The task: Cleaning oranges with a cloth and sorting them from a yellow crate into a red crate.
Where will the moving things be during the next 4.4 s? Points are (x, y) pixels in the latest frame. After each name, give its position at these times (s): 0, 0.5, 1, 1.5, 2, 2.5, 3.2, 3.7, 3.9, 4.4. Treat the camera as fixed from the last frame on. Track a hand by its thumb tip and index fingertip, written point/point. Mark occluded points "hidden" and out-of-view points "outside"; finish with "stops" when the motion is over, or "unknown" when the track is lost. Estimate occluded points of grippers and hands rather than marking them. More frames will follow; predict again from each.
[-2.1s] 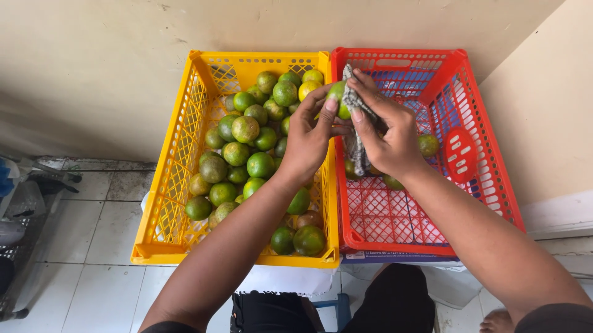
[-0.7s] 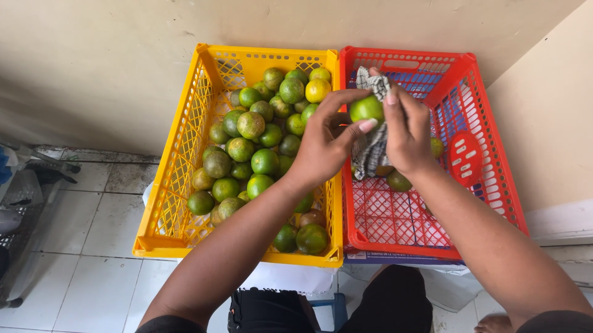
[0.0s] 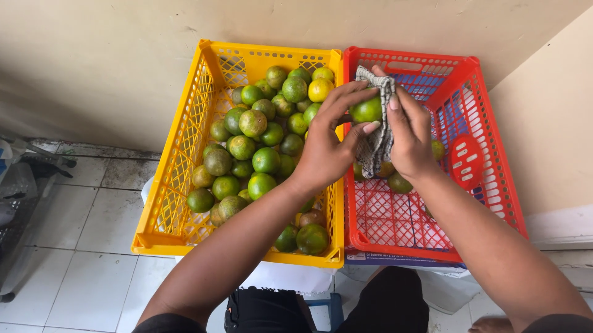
checkered cloth: (378, 130) (378, 130) (377, 130) (372, 122) (369, 116) (371, 113) (370, 114) (371, 122) (377, 129) (364, 110)
yellowish green orange: (367, 109) (366, 109) (367, 112) (359, 104) (356, 101) (359, 101) (354, 105) (357, 105) (365, 103) (344, 92)
left hand: (374, 121)/(375, 86) (370, 120)/(378, 93) (366, 114)/(373, 86) (365, 113)/(361, 80) (354, 103)/(359, 77) (350, 103)/(352, 87) (358, 107)/(352, 83) (338, 93)/(355, 92) (356, 103)/(358, 95) (340, 93)/(342, 94)
right hand: (392, 100)/(377, 71) (391, 98)/(365, 92) (394, 98)/(370, 82) (384, 106)/(372, 74) (372, 112)/(363, 83) (365, 114)/(369, 89) (367, 115)/(359, 78) (373, 110)/(365, 76) (389, 97)/(372, 73) (364, 114)/(358, 94)

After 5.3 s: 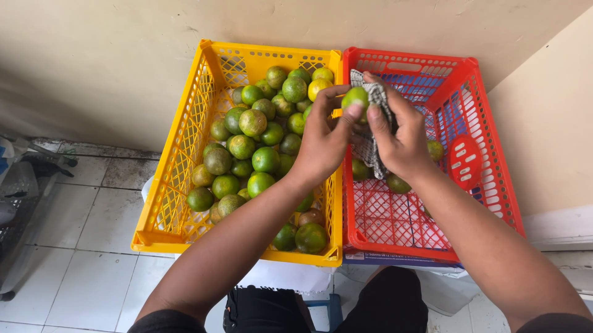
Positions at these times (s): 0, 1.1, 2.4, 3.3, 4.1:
checkered cloth: (372, 122) (374, 128) (368, 110) (384, 132) (373, 118)
yellowish green orange: (356, 103) (363, 103) (351, 98) (375, 108) (359, 106)
left hand: (355, 105)/(348, 85) (364, 110)/(360, 84) (350, 98)/(352, 76) (373, 125)/(385, 94) (360, 106)/(358, 83)
right hand: (376, 108)/(366, 74) (383, 109)/(379, 82) (366, 119)/(368, 93) (404, 96)/(380, 80) (378, 108)/(371, 81)

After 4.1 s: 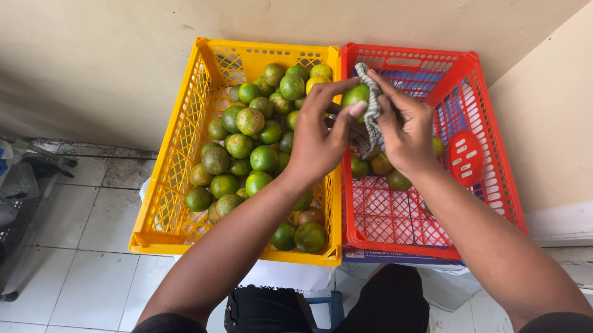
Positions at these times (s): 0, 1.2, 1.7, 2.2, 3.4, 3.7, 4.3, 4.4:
checkered cloth: (372, 113) (384, 118) (370, 103) (367, 113) (369, 96) (376, 115) (376, 118) (367, 116)
yellowish green orange: (357, 101) (370, 106) (355, 95) (351, 91) (356, 91) (363, 99) (362, 104) (356, 99)
left hand: (358, 101)/(355, 77) (370, 117)/(380, 91) (339, 90)/(354, 68) (332, 88)/(344, 73) (346, 100)/(353, 77) (362, 110)/(365, 79) (359, 109)/(359, 82) (344, 94)/(348, 82)
right hand: (376, 103)/(368, 75) (398, 101)/(378, 79) (367, 114)/(369, 79) (374, 104)/(369, 78) (365, 112)/(366, 80) (391, 100)/(374, 73) (387, 104)/(371, 77) (369, 113)/(362, 79)

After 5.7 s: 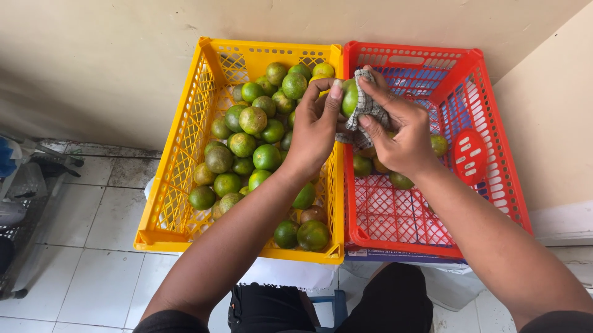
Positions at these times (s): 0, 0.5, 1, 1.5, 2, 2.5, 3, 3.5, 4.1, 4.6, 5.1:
checkered cloth: (367, 107) (371, 112) (370, 121) (370, 121) (369, 110) (374, 125) (377, 120) (380, 126) (378, 128) (385, 126) (376, 125)
yellowish green orange: (351, 97) (356, 100) (352, 103) (357, 102) (353, 99) (365, 100) (358, 103) (367, 105) (369, 111) (372, 114) (362, 106)
left hand: (333, 89)/(342, 85) (343, 91)/(352, 82) (332, 84)/(349, 90) (342, 90)/(353, 82) (345, 98)/(351, 82) (360, 108)/(364, 88) (356, 105)/(348, 89) (370, 112)/(351, 86) (364, 104)/(355, 86) (376, 125)/(369, 99) (367, 121)/(351, 93)
right hand: (362, 115)/(358, 82) (366, 112)/(364, 79) (375, 100)/(364, 81) (373, 103)/(365, 82) (350, 121)/(361, 74) (382, 101)/(371, 68) (376, 110)/(357, 85) (388, 102)/(362, 73) (386, 105)/(364, 77) (389, 100)/(364, 79) (380, 108)/(367, 75)

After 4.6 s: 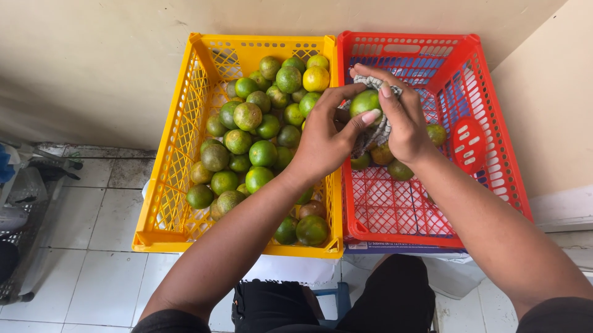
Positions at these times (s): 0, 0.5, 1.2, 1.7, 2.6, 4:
checkered cloth: (380, 118) (370, 118) (377, 118) (364, 110) (361, 116) (420, 154)
yellowish green orange: (366, 106) (357, 98) (365, 107) (348, 97) (348, 98) (390, 131)
left hand: (370, 118)/(363, 91) (362, 114)/(344, 85) (372, 125)/(360, 90) (348, 92)/(339, 82) (340, 91)/(332, 77) (310, 141)/(308, 144)
right hand: (382, 92)/(357, 70) (374, 100)/(360, 66) (386, 103)/(359, 67) (365, 111)/(353, 67) (368, 106)/(349, 69) (393, 145)/(388, 118)

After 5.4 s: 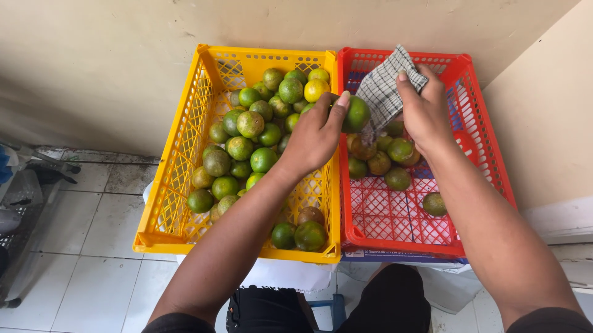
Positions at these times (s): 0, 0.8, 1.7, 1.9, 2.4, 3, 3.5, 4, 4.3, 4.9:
checkered cloth: (385, 90) (363, 98) (364, 101) (367, 103) (371, 107) (374, 99) (373, 102) (368, 102) (362, 99) (364, 105)
deep green orange: (353, 114) (348, 93) (352, 98) (352, 98) (353, 97) (357, 103) (353, 104) (351, 105) (351, 97) (348, 100)
left hand: (344, 94)/(343, 106) (351, 112)/(348, 71) (354, 104)/(353, 73) (353, 106)/(348, 77) (354, 107)/(350, 70) (357, 108)/(351, 78) (357, 105)/(351, 81) (352, 105)/(341, 85) (348, 101)/(349, 75) (332, 91)/(347, 79)
right hand: (393, 75)/(400, 65) (361, 108)/(370, 76) (373, 105)/(365, 80) (373, 104)/(361, 81) (374, 110)/(368, 80) (384, 86)/(369, 122) (385, 88)/(372, 120) (373, 94)/(358, 109) (362, 114)/(360, 83) (353, 121)/(355, 86)

